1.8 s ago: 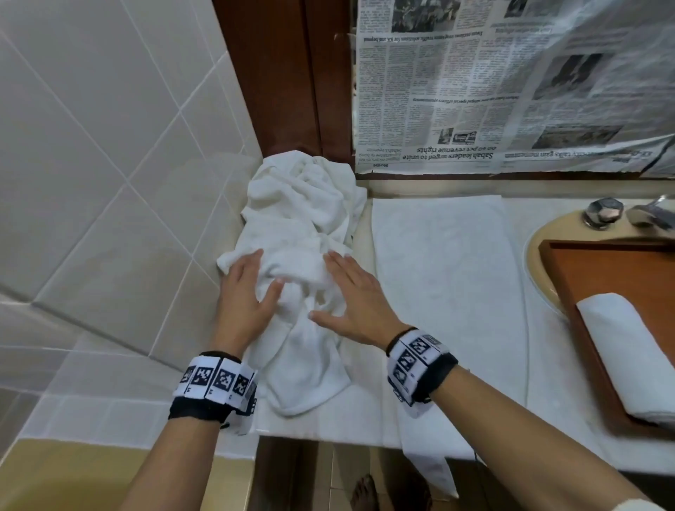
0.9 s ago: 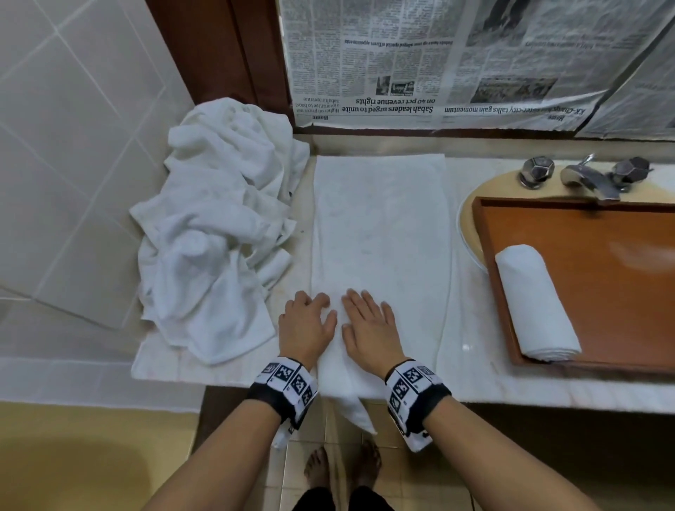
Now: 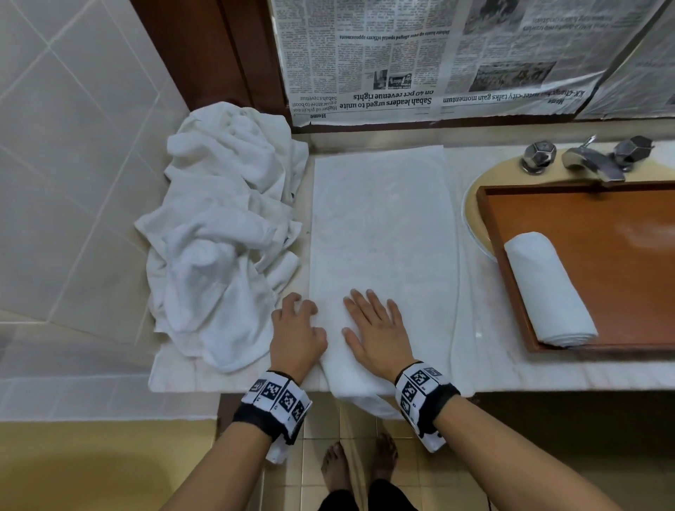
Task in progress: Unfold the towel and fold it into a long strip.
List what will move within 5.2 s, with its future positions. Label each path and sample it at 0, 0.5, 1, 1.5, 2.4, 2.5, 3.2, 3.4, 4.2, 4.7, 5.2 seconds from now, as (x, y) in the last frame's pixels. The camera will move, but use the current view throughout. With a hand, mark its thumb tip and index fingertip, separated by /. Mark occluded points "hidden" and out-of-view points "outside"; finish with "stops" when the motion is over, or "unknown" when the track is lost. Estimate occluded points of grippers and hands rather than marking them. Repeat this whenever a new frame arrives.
left hand: (315, 332)/(314, 312) (326, 345)/(322, 353) (330, 381)/(326, 329) (313, 381)/(313, 337) (443, 352)/(439, 327) (458, 353)/(456, 327) (413, 335)/(410, 307) (414, 336)/(411, 309) (362, 275)/(357, 255) (355, 250)/(345, 232) (354, 211)/(349, 196)
right hand: (348, 329)/(348, 299) (349, 340)/(350, 308) (349, 352)/(351, 318) (367, 358)/(372, 323) (474, 362)/(476, 334) (480, 363)/(480, 340) (476, 357)/(485, 327) (426, 338)/(431, 312) (412, 276)/(418, 254) (417, 243)/(424, 224) (409, 211)/(413, 193)

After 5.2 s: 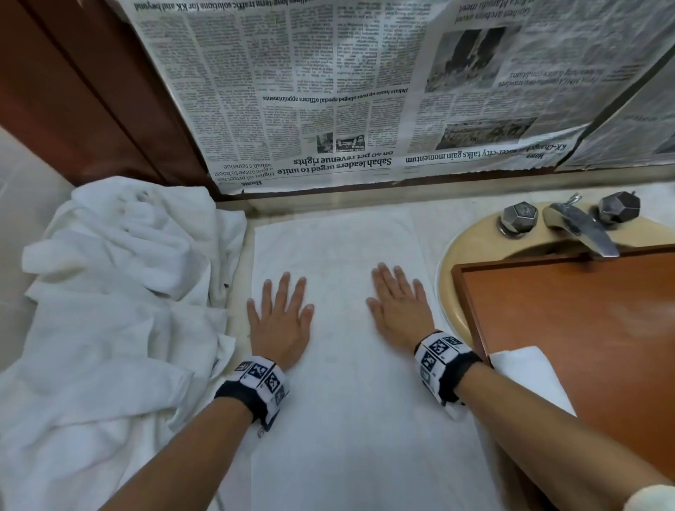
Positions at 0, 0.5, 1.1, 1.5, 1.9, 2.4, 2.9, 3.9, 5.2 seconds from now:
white towel: (346, 353) (341, 343) (357, 327) (356, 323) (357, 325) (361, 328) (354, 327) (315, 344) (319, 340)
left hand: (306, 305)/(299, 279) (299, 263)/(292, 240) (391, 226)/(399, 214) (416, 230)/(420, 233) (415, 237)/(419, 241) (408, 237)/(423, 242) (404, 228)/(409, 229) (266, 260)/(285, 255) (301, 274)/(297, 249)
right hand: (373, 297)/(377, 270) (370, 260)/(375, 235) (414, 244)/(420, 242) (417, 248)/(420, 249) (414, 250)/(418, 246) (422, 249)/(424, 247) (419, 272)/(422, 279) (284, 302)/(285, 293) (322, 280)/(323, 255)

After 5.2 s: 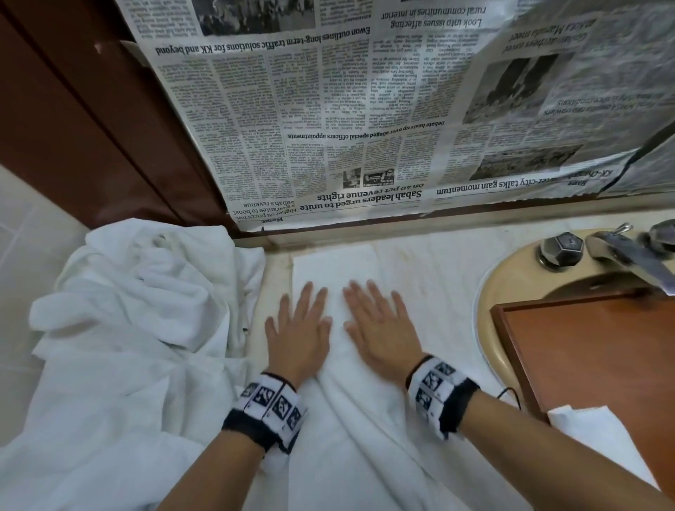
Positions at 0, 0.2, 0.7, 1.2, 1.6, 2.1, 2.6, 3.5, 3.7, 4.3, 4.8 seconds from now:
white towel: (348, 392) (348, 394) (363, 395) (367, 396) (367, 393) (365, 396) (369, 389) (374, 415) (371, 426) (368, 444) (370, 437)
left hand: (325, 316)/(321, 288) (315, 330)/(309, 303) (341, 333)/(336, 306) (351, 337)/(348, 307) (343, 344)/(342, 314) (347, 382)/(339, 342) (341, 359)/(328, 318) (333, 371)/(342, 369) (331, 379)/(340, 380) (311, 379)/(323, 374) (318, 383)/(320, 378)
right hand: (349, 323)/(349, 294) (355, 341)/(353, 309) (376, 332)/(368, 303) (373, 328)/(364, 299) (386, 334)/(374, 305) (379, 380)/(373, 348) (390, 365)/(394, 322) (422, 453)/(441, 459) (416, 505)/(431, 493) outside/(354, 506) outside

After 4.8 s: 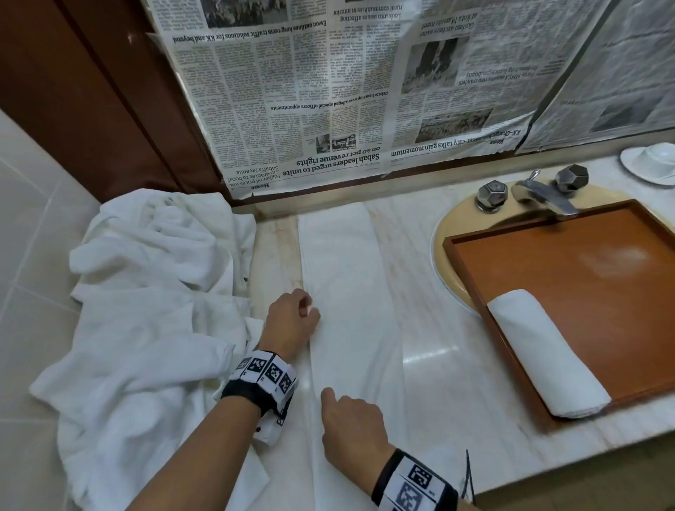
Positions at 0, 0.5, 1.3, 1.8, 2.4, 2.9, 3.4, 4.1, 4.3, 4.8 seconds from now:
white towel: (356, 339) (351, 335) (355, 321) (361, 322) (368, 334) (373, 346) (373, 355) stops
left hand: (311, 309)/(312, 306) (334, 316)/(337, 293) (336, 302)/(323, 278) (338, 299)/(329, 276) (349, 312)/(336, 290) (351, 358)/(342, 334) (347, 372)/(342, 354) (348, 385)/(344, 361) (349, 389)/(344, 364) (351, 390)/(344, 364)
right hand: (340, 426)/(331, 413) (356, 316)/(356, 304) (374, 308)/(373, 280) (374, 289)/(373, 267) (382, 296)/(382, 275) (374, 442)/(375, 417) (380, 438)/(386, 441) (371, 506)/(371, 484) (358, 505)/(368, 489) (354, 491)/(369, 496)

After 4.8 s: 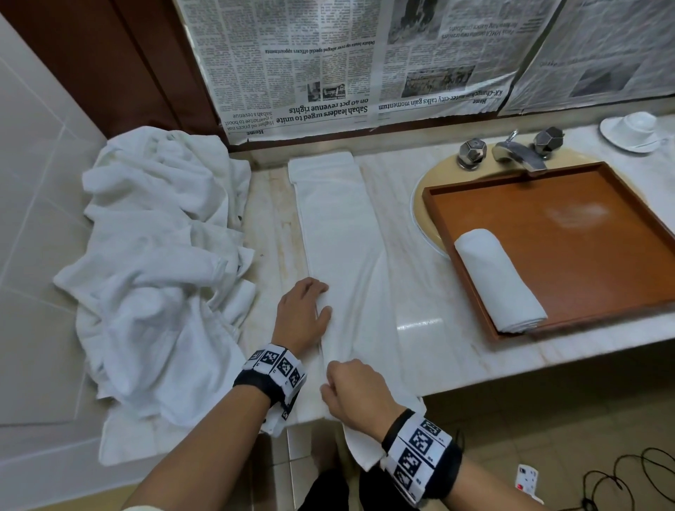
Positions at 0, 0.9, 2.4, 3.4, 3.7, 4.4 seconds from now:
white towel: (351, 280) (349, 282) (353, 276) (346, 252) (351, 258) (354, 257)
left hand: (329, 310)/(325, 291) (327, 304)/(317, 278) (338, 278)/(331, 255) (320, 234)/(311, 215) (333, 269)/(330, 248) (331, 268)/(325, 247)
right hand: (325, 382)/(338, 387) (360, 298)/(360, 272) (373, 272)/(369, 250) (364, 229)/(361, 210) (376, 258)/(371, 239) (376, 270)/(376, 246)

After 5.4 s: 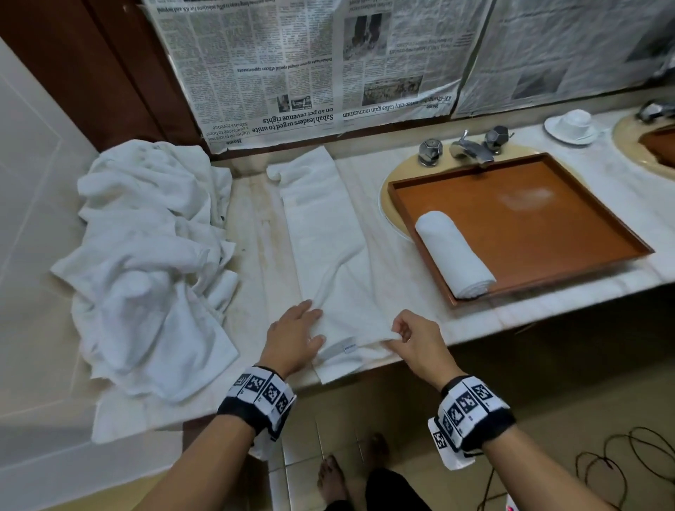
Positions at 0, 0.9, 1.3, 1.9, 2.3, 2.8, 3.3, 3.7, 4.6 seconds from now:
white towel: (331, 256) (340, 265) (340, 261) (341, 263) (340, 258) (339, 258) (328, 250) (328, 243) (336, 250)
left hand: (322, 336)/(318, 308) (337, 360)/(324, 318) (355, 330)/(346, 304) (355, 351)/(337, 316) (342, 304)/(333, 282) (338, 289)/(331, 269) (316, 255)/(304, 238) (320, 284)/(313, 263) (342, 352)/(333, 329)
right hand: (386, 342)/(395, 338) (405, 372)/(406, 359) (361, 329)/(360, 301) (363, 325)/(363, 297) (347, 312)/(341, 291) (345, 286)/(336, 265) (329, 243)/(330, 229) (335, 286)/(332, 267) (379, 352)/(376, 335)

